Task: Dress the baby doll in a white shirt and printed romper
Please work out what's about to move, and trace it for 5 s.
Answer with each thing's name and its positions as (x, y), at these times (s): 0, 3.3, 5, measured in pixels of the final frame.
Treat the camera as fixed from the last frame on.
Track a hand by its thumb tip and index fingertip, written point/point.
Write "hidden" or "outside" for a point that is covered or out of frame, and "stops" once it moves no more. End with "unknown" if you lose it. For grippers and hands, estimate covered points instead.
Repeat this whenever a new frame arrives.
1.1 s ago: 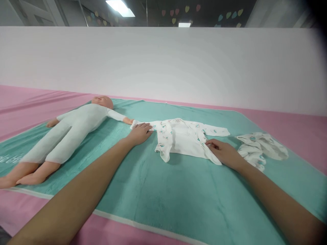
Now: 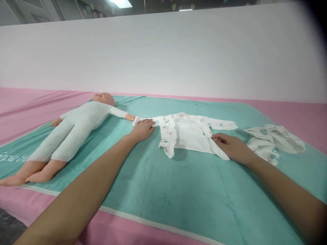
baby doll with white cloth body: (80, 123) (137, 117) (206, 126)
white long-sleeved baby shirt: (188, 133) (188, 133) (169, 134)
left hand: (156, 126)/(156, 124) (129, 117)/(130, 117) (168, 121)/(166, 122)
right hand: (215, 140)/(212, 141) (167, 118)/(158, 117) (222, 118)/(215, 119)

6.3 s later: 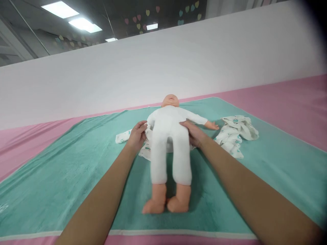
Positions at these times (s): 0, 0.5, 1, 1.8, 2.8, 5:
baby doll with white cloth body: (170, 133) (166, 132) (165, 133) (174, 135) (170, 139) (175, 146)
white long-sleeved baby shirt: (147, 144) (144, 135) (147, 141) (152, 141) (149, 140) (152, 142)
left hand: (147, 125)/(146, 122) (134, 125)/(130, 123) (147, 127)/(145, 125) (152, 131)/(150, 128) (141, 136)/(143, 132) (139, 126)/(140, 127)
right hand: (180, 123)/(179, 121) (180, 127)/(178, 124) (172, 125)/(176, 123) (179, 126)/(179, 125) (149, 133)/(150, 128) (146, 135)/(146, 131)

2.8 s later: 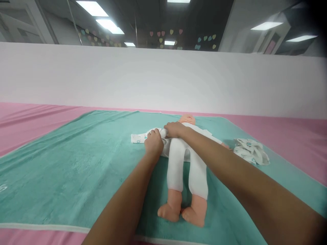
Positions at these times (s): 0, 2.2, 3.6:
baby doll with white cloth body: (185, 148) (188, 156) (195, 155)
white long-sleeved baby shirt: (165, 146) (167, 147) (161, 137)
left hand: (158, 139)/(160, 136) (158, 130)/(157, 130) (180, 130)/(179, 130)
right hand: (165, 138)/(166, 133) (162, 140)/(161, 135) (176, 133)/(176, 132)

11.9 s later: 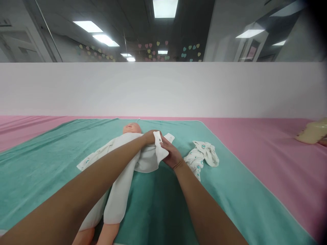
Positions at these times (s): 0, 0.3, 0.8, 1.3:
baby doll with white cloth body: (126, 167) (120, 161) stops
white long-sleeved baby shirt: (150, 157) (143, 141) (131, 144) (128, 146)
left hand: (159, 142)/(160, 140) (141, 130)/(143, 131) (123, 134)/(123, 133) (97, 159)/(94, 156)
right hand: (159, 143)/(154, 135) (135, 159)/(133, 150) (125, 170)/(122, 158) (131, 165)/(121, 159)

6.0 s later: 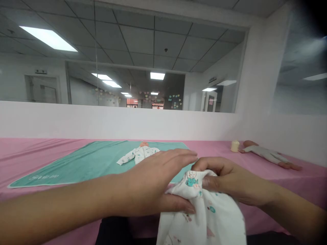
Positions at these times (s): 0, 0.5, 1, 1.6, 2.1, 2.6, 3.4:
white printed romper pants: (202, 214) (214, 240) hidden (152, 195) (152, 155) (142, 155) (143, 158)

